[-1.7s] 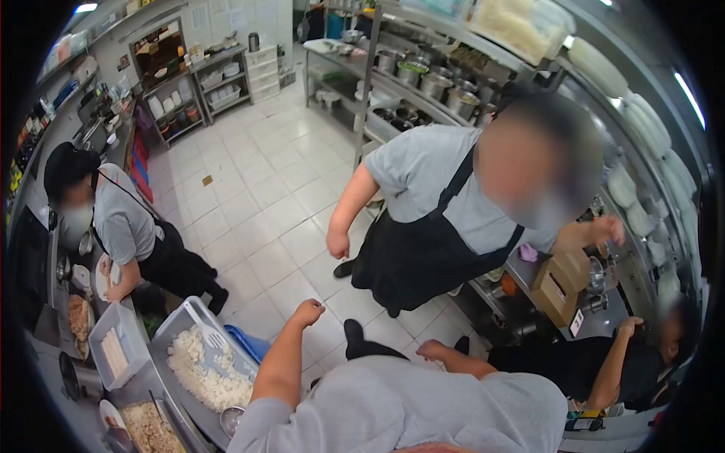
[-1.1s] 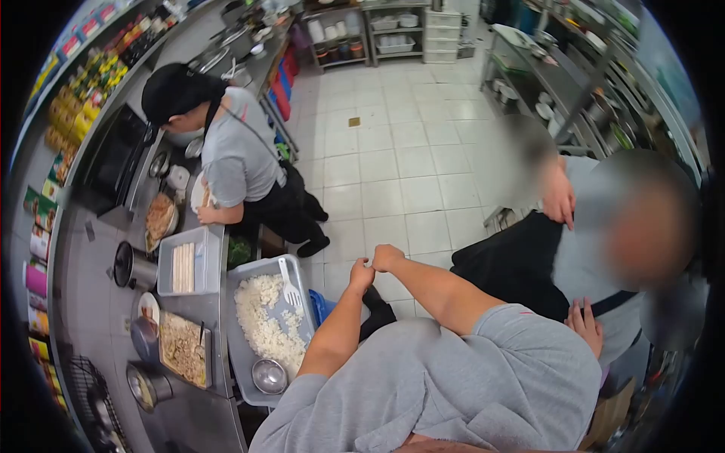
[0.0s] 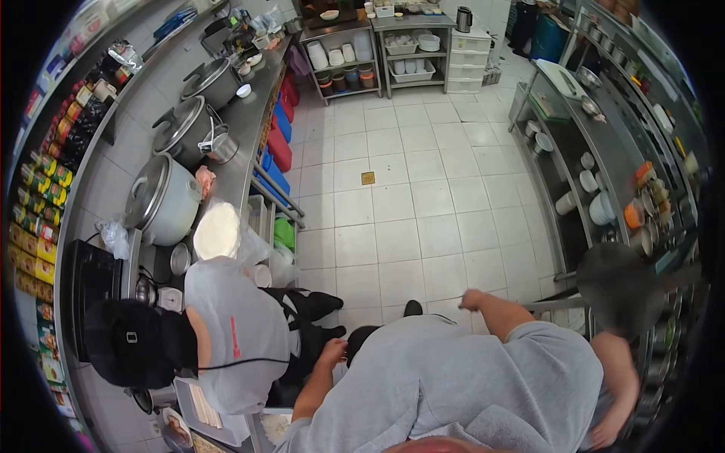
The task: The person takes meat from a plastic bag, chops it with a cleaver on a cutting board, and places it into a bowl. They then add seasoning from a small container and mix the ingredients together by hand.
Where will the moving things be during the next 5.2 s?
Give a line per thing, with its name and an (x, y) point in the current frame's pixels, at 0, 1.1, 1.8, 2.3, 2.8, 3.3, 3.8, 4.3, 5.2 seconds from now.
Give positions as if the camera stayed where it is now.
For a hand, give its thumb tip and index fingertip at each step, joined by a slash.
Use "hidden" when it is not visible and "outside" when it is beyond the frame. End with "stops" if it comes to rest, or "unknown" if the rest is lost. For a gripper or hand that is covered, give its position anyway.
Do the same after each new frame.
left hand: (348, 340)/(349, 344) (376, 106)/(375, 109) (372, 87)/(370, 89) (375, 55)/(375, 57) (379, 62)/(379, 67) (367, 65)/(369, 70) (366, 69)/(368, 73) (364, 66)/(366, 69) (388, 39)/(387, 40)
right hand: (457, 309)/(467, 311) (460, 206)/(461, 211) (429, 63)/(433, 66) (448, 79)/(452, 84) (418, 39)/(421, 43) (413, 64)/(416, 68) (410, 64)/(411, 68) (410, 63)/(412, 68) (414, 39)/(417, 43)

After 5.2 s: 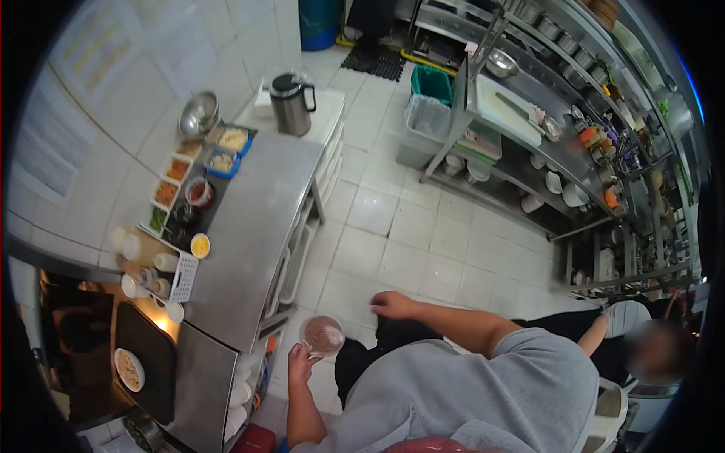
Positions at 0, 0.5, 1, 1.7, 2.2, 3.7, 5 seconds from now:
round clear plastic tub with reddish-brown contents: (322, 336) (290, 195) (287, 155) (297, 145) (298, 143) (303, 139) (304, 141)
left hand: (309, 347)/(308, 347) (273, 204)/(271, 211) (306, 173)/(281, 131) (315, 152)/(281, 120) (315, 146)/(285, 120) (314, 145)/(300, 121) (308, 138)/(293, 121)
right hand: (372, 311)/(372, 304) (306, 184)/(312, 175) (290, 145)/(296, 137) (299, 144)/(305, 137) (299, 133)/(297, 123) (306, 131)/(308, 138) (310, 145)/(310, 147)

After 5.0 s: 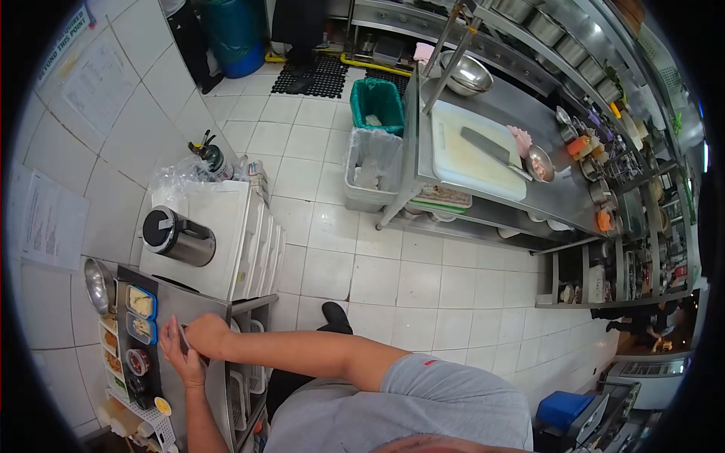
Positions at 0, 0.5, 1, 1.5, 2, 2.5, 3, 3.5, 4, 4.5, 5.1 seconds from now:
round clear plastic tub with reddish-brown contents: (193, 343) (187, 344) (192, 358) (175, 351) (183, 371) (205, 387) (283, 438) (291, 434) hidden hidden hidden
left hand: (194, 344)/(173, 317) (194, 345)/(169, 322) (193, 345)/(168, 326) (191, 352)/(166, 327) (190, 365)/(163, 343) (195, 395)/(204, 395) (285, 452)/(277, 444) (291, 443)/(301, 440) (262, 435)/(266, 436) (293, 411)/(293, 408) (359, 303)/(357, 301)
right hand: (201, 345)/(204, 341) (188, 342)/(187, 337) (186, 317)/(188, 326) (161, 313)/(147, 326) (231, 344)/(235, 360) (186, 373)/(208, 361) (271, 428)/(285, 420) (315, 337)/(333, 323) (382, 353)/(398, 356) (383, 364)/(400, 371) (506, 279)/(505, 293)

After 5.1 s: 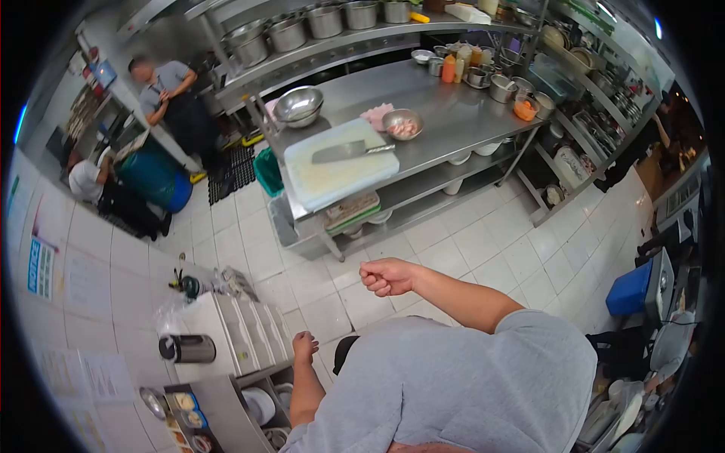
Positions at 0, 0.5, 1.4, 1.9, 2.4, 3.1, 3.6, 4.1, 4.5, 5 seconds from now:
left hand: (309, 333)/(310, 332) (328, 302)/(326, 302) (494, 219)/(492, 216) (573, 272)/(570, 270) (552, 363)/(551, 361) (552, 441)/(551, 435) outside unknown
right hand: (362, 263)/(368, 274) (476, 255)/(475, 261) (528, 342)/(523, 340) (435, 329)/(436, 330) (458, 398)/(459, 397) (483, 438)/(484, 435) (479, 433)/(474, 434) outside outside outside

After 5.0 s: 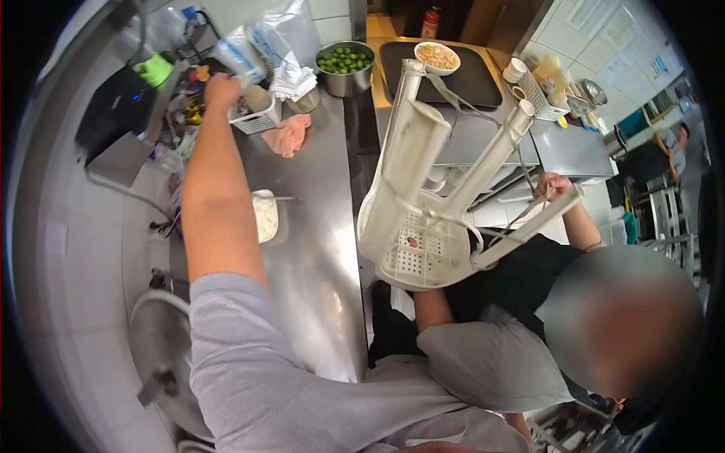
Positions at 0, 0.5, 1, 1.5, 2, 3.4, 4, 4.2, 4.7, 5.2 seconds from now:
small clear plastic bag: hidden hidden (182, 18) outside hidden (627, 375) (646, 324) (653, 310) (644, 297) (672, 265)
left hand: (233, 77)/(229, 80) (217, 47)/(215, 48) (206, 18)/(206, 22) outside unknown
right hand: (544, 185)/(538, 181) (552, 174)/(539, 169) (555, 238)/(549, 231) (504, 378)/(505, 373) (547, 394)/(543, 397) (623, 375)/(622, 372) (639, 330)/(639, 331) (651, 310)/(650, 307) (645, 292)/(643, 291) (677, 271)/(677, 269)

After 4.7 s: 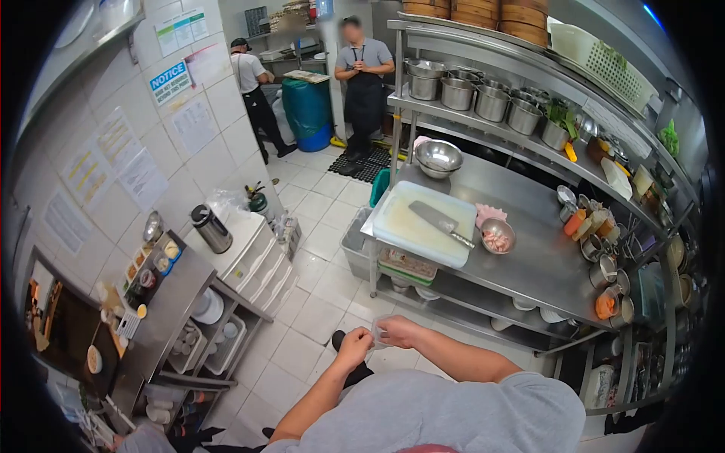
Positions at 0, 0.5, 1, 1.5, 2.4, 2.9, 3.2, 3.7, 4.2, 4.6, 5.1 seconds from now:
small clear plastic bag: (378, 334) (364, 230) (314, 186) (314, 140) (346, 170) (355, 174) (358, 160) (360, 165) (369, 165) (356, 143) (354, 136)
left hand: (369, 335)/(372, 338) (354, 239)/(356, 244) (319, 202)/(312, 168) (324, 155)/(327, 157) (353, 170)/(353, 174) (354, 181)/(354, 180) (357, 170)/(358, 160) (352, 176)/(352, 174) (347, 177)/(350, 172) (337, 153)/(341, 144) (345, 144)/(342, 136)
right hand: (378, 320)/(374, 323) (362, 241)/(368, 230) (327, 187)/(334, 190) (321, 121)/(322, 112) (354, 153)/(343, 136) (361, 176)/(367, 177) (353, 172)/(363, 175) (375, 161)/(382, 169) (395, 152)/(402, 157) (395, 143)/(403, 145) (376, 137)/(375, 129)

